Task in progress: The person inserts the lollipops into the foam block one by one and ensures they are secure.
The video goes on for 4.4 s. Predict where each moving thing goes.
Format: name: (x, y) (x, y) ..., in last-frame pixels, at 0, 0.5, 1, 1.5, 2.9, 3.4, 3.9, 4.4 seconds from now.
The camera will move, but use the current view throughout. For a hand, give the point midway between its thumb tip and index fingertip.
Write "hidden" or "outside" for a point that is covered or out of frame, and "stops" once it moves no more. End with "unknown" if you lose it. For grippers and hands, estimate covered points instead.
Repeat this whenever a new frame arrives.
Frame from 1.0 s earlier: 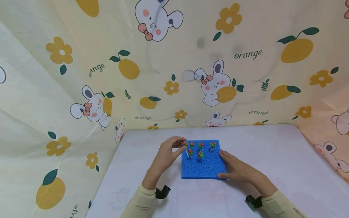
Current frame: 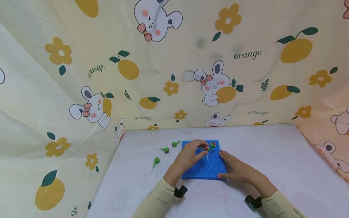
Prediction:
green and red wrapped lollipop: (206, 148) (210, 149) (211, 150) stops
left hand: (211, 149) (215, 151) (216, 150) (216, 150) (217, 152) (213, 148) (200, 143) (188, 142)

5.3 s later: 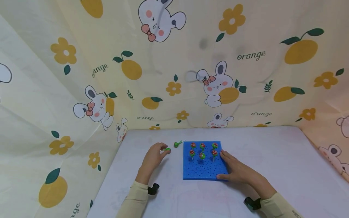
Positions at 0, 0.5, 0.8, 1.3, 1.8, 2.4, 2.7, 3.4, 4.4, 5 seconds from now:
green and red wrapped lollipop: hidden hidden (158, 159) (158, 159) (158, 158) (163, 154) (167, 153) (179, 154) (192, 159) (193, 160)
left hand: (172, 150) (164, 155) (163, 159) (163, 160) (164, 160) (170, 155) (173, 154) (183, 155) (196, 160) (198, 162)

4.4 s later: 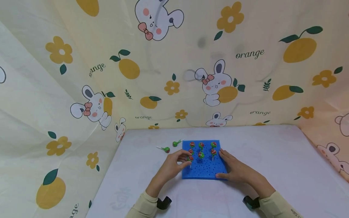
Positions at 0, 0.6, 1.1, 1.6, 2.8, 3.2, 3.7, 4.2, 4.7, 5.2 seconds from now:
left hand: (195, 160) (196, 161) (195, 161) (195, 163) (196, 163) (196, 164) (194, 163) (185, 156) (176, 152) (174, 149)

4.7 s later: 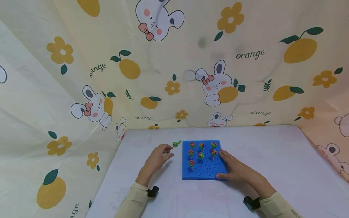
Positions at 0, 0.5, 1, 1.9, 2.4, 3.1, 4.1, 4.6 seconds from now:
green and red wrapped lollipop: (167, 149) (167, 149) (166, 149) (166, 149) (166, 149) (169, 147) (177, 143) (184, 144)
left hand: (176, 152) (174, 150) (173, 150) (172, 150) (172, 151) (174, 150) (183, 144) (189, 144)

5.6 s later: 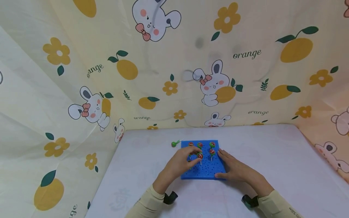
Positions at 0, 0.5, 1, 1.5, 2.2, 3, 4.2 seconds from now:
green and red wrapped lollipop: (200, 156) (202, 159) (202, 160) (202, 160) (202, 162) stops
left hand: (205, 156) (207, 159) (207, 161) (207, 161) stops

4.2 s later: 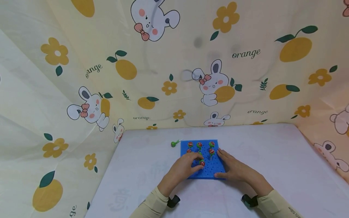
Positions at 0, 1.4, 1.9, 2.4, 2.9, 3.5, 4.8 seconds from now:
left hand: (206, 163) (195, 150) (186, 145) (180, 144) (177, 144) stops

